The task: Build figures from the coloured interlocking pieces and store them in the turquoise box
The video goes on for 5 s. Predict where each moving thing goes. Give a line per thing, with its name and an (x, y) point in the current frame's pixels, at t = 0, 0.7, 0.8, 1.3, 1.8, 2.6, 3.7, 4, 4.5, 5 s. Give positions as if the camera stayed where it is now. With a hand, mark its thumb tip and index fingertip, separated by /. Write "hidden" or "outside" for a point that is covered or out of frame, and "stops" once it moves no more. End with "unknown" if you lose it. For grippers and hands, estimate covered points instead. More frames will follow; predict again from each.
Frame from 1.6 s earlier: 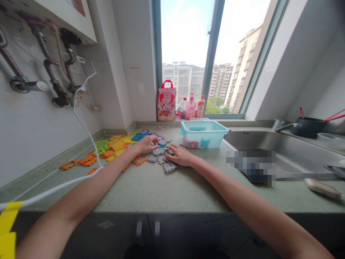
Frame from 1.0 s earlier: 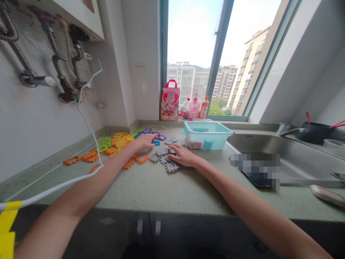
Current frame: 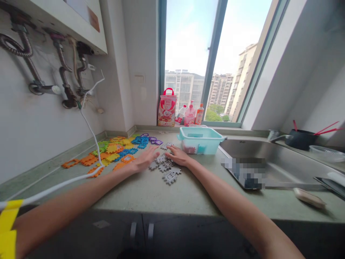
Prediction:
stack of grey interlocking pieces: (168, 171) (168, 171) (168, 171) (168, 171) (168, 171) (170, 171) (165, 186) (165, 183) (186, 140) (199, 134)
bunch of grey interlocking pieces: hidden hidden hidden hidden hidden (161, 165) (158, 163) (156, 159) stops
left hand: (158, 152)/(160, 146) (161, 152)/(163, 147) (160, 154)/(164, 151) (156, 168)/(158, 159) (156, 164)/(157, 158) (162, 175)/(164, 164) (158, 172)/(162, 161) (154, 170)/(159, 156) stops
right hand: (165, 154)/(166, 147) (162, 157)/(161, 152) (163, 160)/(161, 155) (185, 159)/(174, 157) (176, 164)/(172, 156) (174, 176)/(175, 170) (177, 196)/(172, 184) (174, 195)/(169, 184) (188, 144)/(189, 139) (200, 136)/(202, 132)

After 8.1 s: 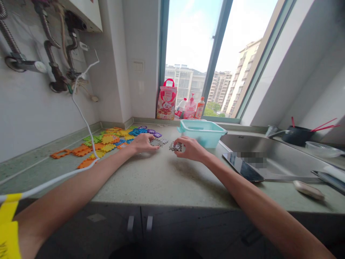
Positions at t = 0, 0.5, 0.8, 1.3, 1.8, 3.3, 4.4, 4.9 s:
bunch of grey interlocking pieces: (156, 143) (156, 142) (156, 144) (157, 150) (163, 151) (202, 124) hidden hidden
left hand: (159, 148)/(155, 142) (160, 145)/(154, 140) (159, 148)/(154, 145) (157, 155)/(159, 151) (164, 161)/(164, 155) (160, 142)/(161, 145) stops
right hand: (176, 152)/(175, 146) (199, 126)/(201, 122) (185, 136)/(181, 133) (172, 157)/(167, 149) (168, 151)/(165, 147) (200, 128)/(202, 123) (179, 149)/(174, 148) (181, 149)/(176, 150)

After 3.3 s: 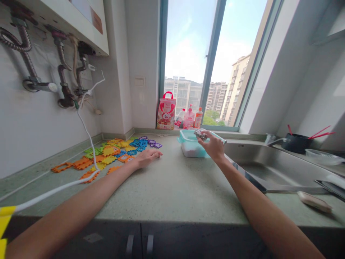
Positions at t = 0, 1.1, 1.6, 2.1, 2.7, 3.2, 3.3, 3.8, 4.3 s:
orange square piece with white centre: (125, 158) (125, 158) (125, 158) (125, 158) (125, 158) (125, 158) (125, 158) (135, 160) (154, 166)
left hand: (160, 153)/(162, 156) (161, 154)/(162, 156) (159, 154)/(160, 155) (157, 160)/(159, 156) (151, 154)/(146, 148) (115, 157)/(117, 154) (109, 159)/(114, 156) (120, 157)/(126, 155) (135, 159)/(141, 160)
right hand: (199, 138)/(201, 134) (180, 159)/(174, 159) (182, 160)/(177, 161) (182, 160)/(177, 162) (180, 161)/(183, 166) (181, 161)/(183, 166) (181, 161)/(183, 165) (181, 162)/(181, 164) (173, 165)/(170, 161)

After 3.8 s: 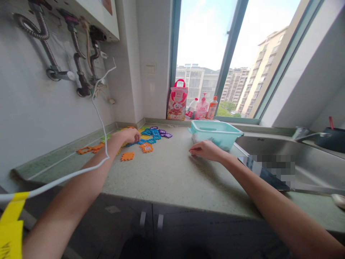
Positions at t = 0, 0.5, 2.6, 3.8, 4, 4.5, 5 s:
orange square piece with white centre: (147, 147) (164, 154) hidden hidden hidden hidden hidden
stack of blue interlocking pieces: (153, 134) (153, 134) (153, 134) (163, 137) (168, 139) (165, 140) (165, 140)
blue interlocking pieces with white centres: hidden hidden (166, 153) (176, 152) (172, 152) (169, 152) (173, 154)
left hand: (133, 144)/(138, 142) (146, 146)/(152, 148) unknown
right hand: (192, 152)/(191, 155) (184, 154)/(180, 150) (170, 164)/(166, 160) (174, 162)/(170, 161) stops

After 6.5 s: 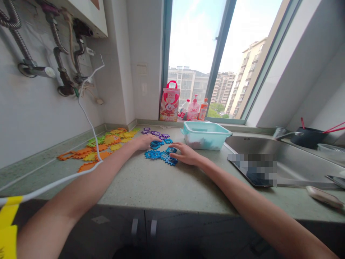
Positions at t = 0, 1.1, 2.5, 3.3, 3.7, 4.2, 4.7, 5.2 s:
stack of blue interlocking pieces: (158, 144) (166, 151) (165, 150) (166, 148) (168, 146) (168, 142) (167, 148) (168, 146)
left hand: (149, 145)/(162, 141) (158, 146)/(167, 145) (156, 149)/(159, 144) (158, 150)/(161, 143) (163, 153)/(165, 146) (162, 148)/(162, 139) (165, 156)/(168, 143) (166, 152)/(169, 138)
right hand: (170, 155)/(167, 148) (181, 157)/(169, 150) (171, 155)/(170, 149) (172, 152)/(172, 147) (172, 149)/(170, 143) (172, 147)/(170, 140) (169, 152)/(166, 148) (170, 152)/(167, 146)

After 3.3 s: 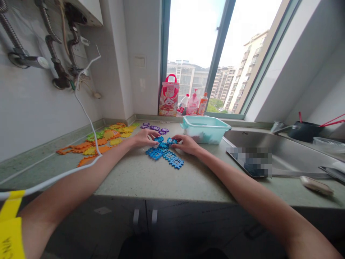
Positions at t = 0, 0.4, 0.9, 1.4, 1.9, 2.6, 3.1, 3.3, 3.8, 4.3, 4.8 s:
stack of blue interlocking pieces: (165, 142) (168, 140) (167, 137) (166, 142) (168, 140) (203, 110) (197, 119) (194, 123) stops
blue square piece: hidden hidden hidden hidden hidden (166, 150) (166, 150) (166, 150) (173, 147) (164, 144) (163, 148)
left hand: (158, 144)/(160, 138) (162, 147)/(165, 141) (162, 142)/(162, 133) (165, 149)/(168, 137) (166, 145)/(168, 132) (162, 139)/(161, 131) (161, 138)/(161, 133) (161, 135)/(161, 134) (159, 134)/(159, 137) (160, 135)/(160, 138) (158, 137)/(161, 139)
right hand: (171, 146)/(171, 141) (172, 142)/(170, 137) (172, 141)/(170, 134) (168, 146)/(165, 142) (169, 146)/(166, 140) (203, 116)/(206, 109) (202, 120)/(208, 114) (197, 121)/(197, 113) (175, 150)/(170, 148) (162, 148)/(164, 144) (162, 154)/(164, 149)

